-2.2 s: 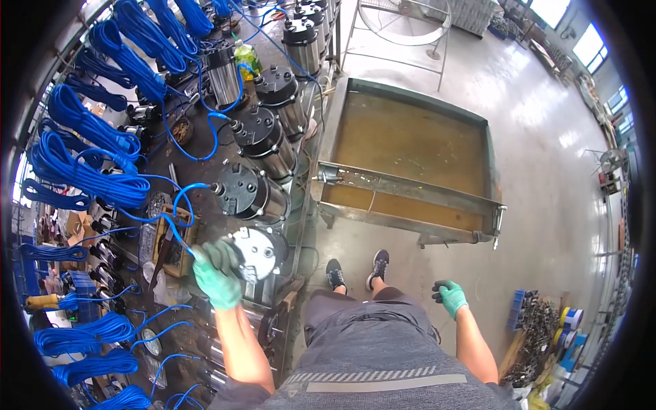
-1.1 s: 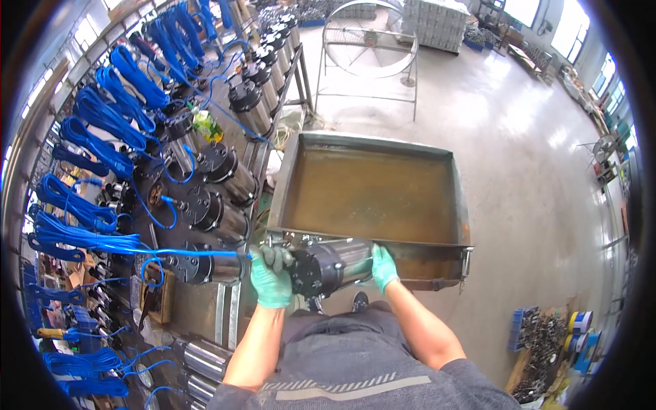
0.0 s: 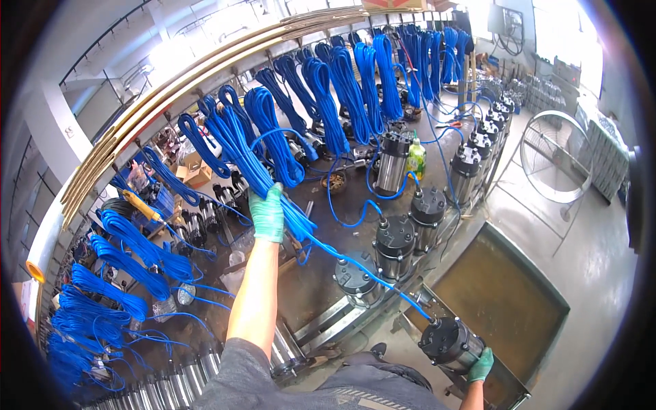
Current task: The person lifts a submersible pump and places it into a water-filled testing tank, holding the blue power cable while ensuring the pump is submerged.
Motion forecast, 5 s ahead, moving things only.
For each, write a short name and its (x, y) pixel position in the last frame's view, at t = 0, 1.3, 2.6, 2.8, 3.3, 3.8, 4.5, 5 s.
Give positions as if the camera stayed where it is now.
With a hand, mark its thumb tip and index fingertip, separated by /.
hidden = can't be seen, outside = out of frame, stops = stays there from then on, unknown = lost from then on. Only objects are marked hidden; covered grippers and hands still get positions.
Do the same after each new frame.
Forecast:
coiled blue power cable: (256, 176) (330, 302) (356, 316) stops
metal test fitting with T-handle: hidden hidden hidden hidden hidden hidden (513, 400) (478, 383)
left hand: (283, 184)/(270, 172) (327, 311)/(320, 303) (411, 345)/(407, 341) (419, 350)/(414, 346) (435, 344)/(433, 318) (427, 341)/(426, 316) (425, 338)/(424, 315) (425, 334)/(421, 311)
right hand: (488, 348)/(481, 346) (484, 350)/(480, 349) (499, 357)/(495, 366) (500, 355)/(494, 366) (486, 366)/(487, 368) (481, 388)/(495, 383) (509, 407)/(510, 408) (478, 392)/(481, 389)

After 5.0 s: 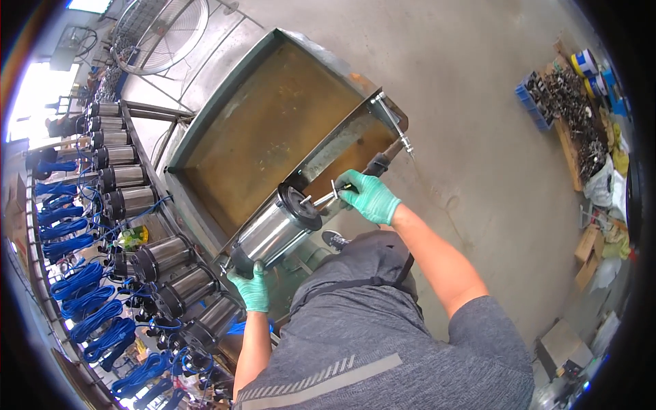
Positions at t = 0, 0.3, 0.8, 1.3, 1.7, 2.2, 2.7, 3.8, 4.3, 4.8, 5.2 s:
metal test fitting with T-handle: (327, 197) (322, 202) (321, 203) (321, 205) (322, 205) (327, 201) (327, 201) (325, 202) (324, 203) stops
left hand: (260, 262)/(239, 262) (260, 262)/(238, 262) (262, 259)/(240, 261) (265, 257)/(244, 258) (270, 256)/(248, 256) (275, 252)/(251, 252) (278, 247)/(252, 249) (276, 250)/(251, 252) stops
right hand: (341, 194)/(340, 187) (333, 197)/(330, 191) (329, 190)/(335, 195) (331, 180)/(342, 197) (338, 190)/(335, 184) (333, 184)/(337, 180) (329, 177)/(352, 189) (335, 176)/(343, 188) (347, 198)/(341, 181) (330, 201)/(348, 193) (331, 184)/(340, 190)

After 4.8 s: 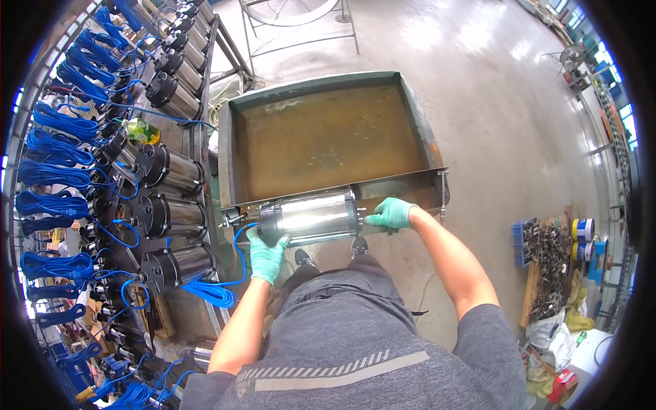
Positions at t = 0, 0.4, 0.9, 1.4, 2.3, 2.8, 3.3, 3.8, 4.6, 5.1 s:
metal air inflator wand on hose: (444, 194) (444, 194) (444, 194) (449, 183) (398, 230) (397, 232) (427, 212) (443, 195) (434, 197) (434, 197)
right hand: (368, 222)/(379, 225) (375, 210)/(375, 219) (423, 203)/(433, 200) (437, 173)/(446, 169) (394, 210)/(389, 212) (392, 209)/(389, 214) (420, 203)/(420, 198) (439, 176)/(447, 169) (353, 196)/(357, 183) (357, 194)/(360, 183)

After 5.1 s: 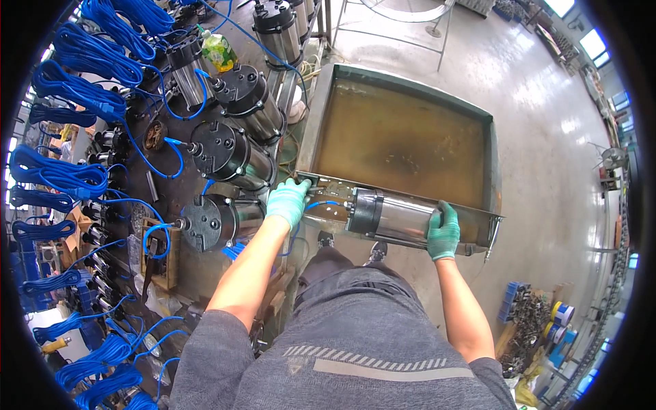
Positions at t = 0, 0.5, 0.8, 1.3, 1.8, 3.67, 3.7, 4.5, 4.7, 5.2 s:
metal test fitting with T-handle: (308, 189) (330, 208) stops
left hand: (307, 197)/(306, 183) (322, 198)/(325, 199) (326, 194)/(330, 202) (326, 198)/(329, 205) (326, 194)/(336, 200) (328, 221)/(328, 206) (328, 221)/(328, 207) (334, 203)/(323, 214) (332, 215)/(327, 214) (329, 217)/(332, 191)

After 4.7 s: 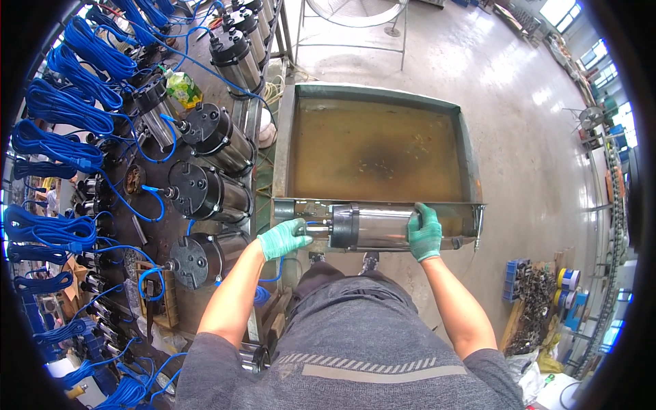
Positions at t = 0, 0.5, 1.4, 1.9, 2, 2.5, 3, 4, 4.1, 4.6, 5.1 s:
left hand: (313, 234)/(308, 234) (310, 237)/(309, 211) (303, 216)/(306, 228) (310, 238)/(297, 233) (307, 234)/(293, 228) (305, 230)/(305, 228) (302, 229)/(294, 226) (304, 233)/(295, 231) (304, 228)/(303, 234) (304, 234)/(296, 229) (312, 238)/(308, 224)

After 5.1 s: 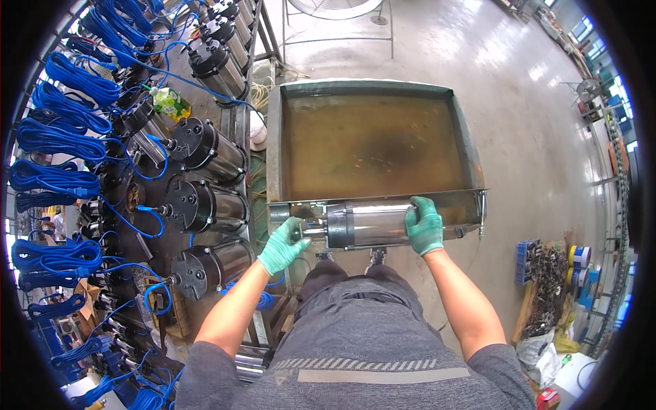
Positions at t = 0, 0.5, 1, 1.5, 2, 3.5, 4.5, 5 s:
metal air inflator wand on hose: (483, 214) (483, 214) (483, 214) (483, 214) (467, 204) (286, 254) (302, 243) (482, 219)
left hand: (311, 241)/(306, 226) (311, 236)/(297, 231) (298, 236)/(293, 233) (294, 249)/(276, 222) (350, 243)/(337, 222) (288, 220)/(292, 231) (269, 215)/(279, 218) (352, 232)/(345, 221)

